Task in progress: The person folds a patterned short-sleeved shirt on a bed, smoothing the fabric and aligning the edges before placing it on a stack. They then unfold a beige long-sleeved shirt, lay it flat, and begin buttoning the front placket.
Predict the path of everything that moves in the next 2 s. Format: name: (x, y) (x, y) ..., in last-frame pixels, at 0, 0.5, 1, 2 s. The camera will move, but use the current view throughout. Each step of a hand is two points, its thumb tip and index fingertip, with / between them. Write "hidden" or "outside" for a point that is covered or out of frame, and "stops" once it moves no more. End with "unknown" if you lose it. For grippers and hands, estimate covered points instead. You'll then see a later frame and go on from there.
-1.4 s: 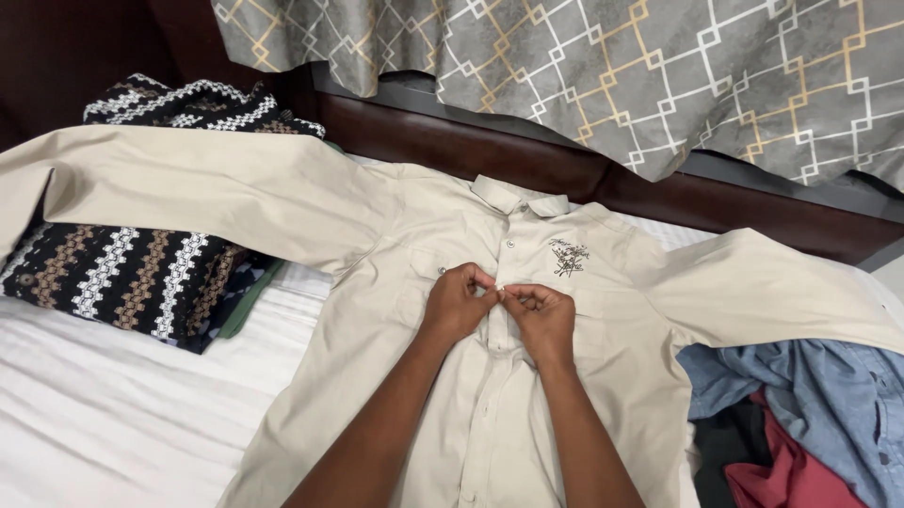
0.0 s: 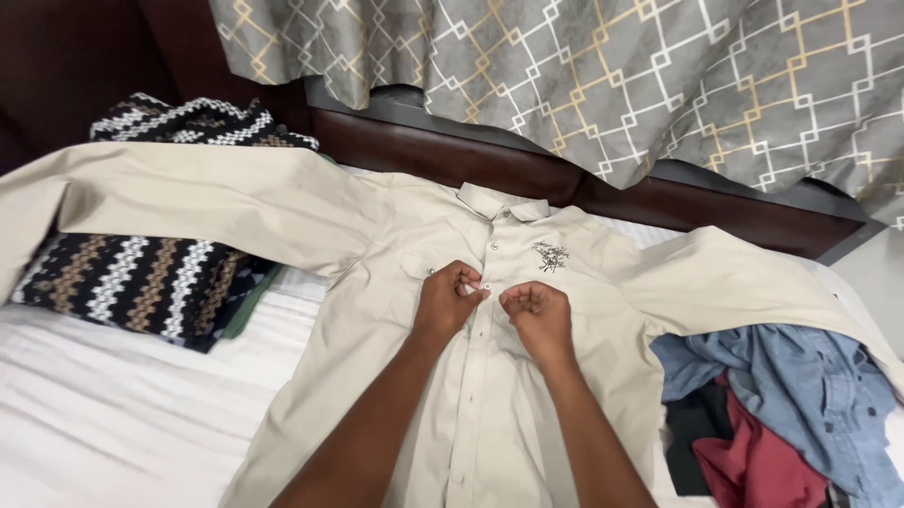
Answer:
beige long-sleeved shirt: (477, 336) (485, 342) (483, 345) (484, 355)
left hand: (484, 290)/(477, 280) (461, 319)/(472, 302) (476, 323)/(476, 317) (484, 324)/(484, 318)
right hand: (504, 295)/(504, 297) (475, 329)/(505, 328) (491, 326)/(495, 330) (493, 328)/(498, 323)

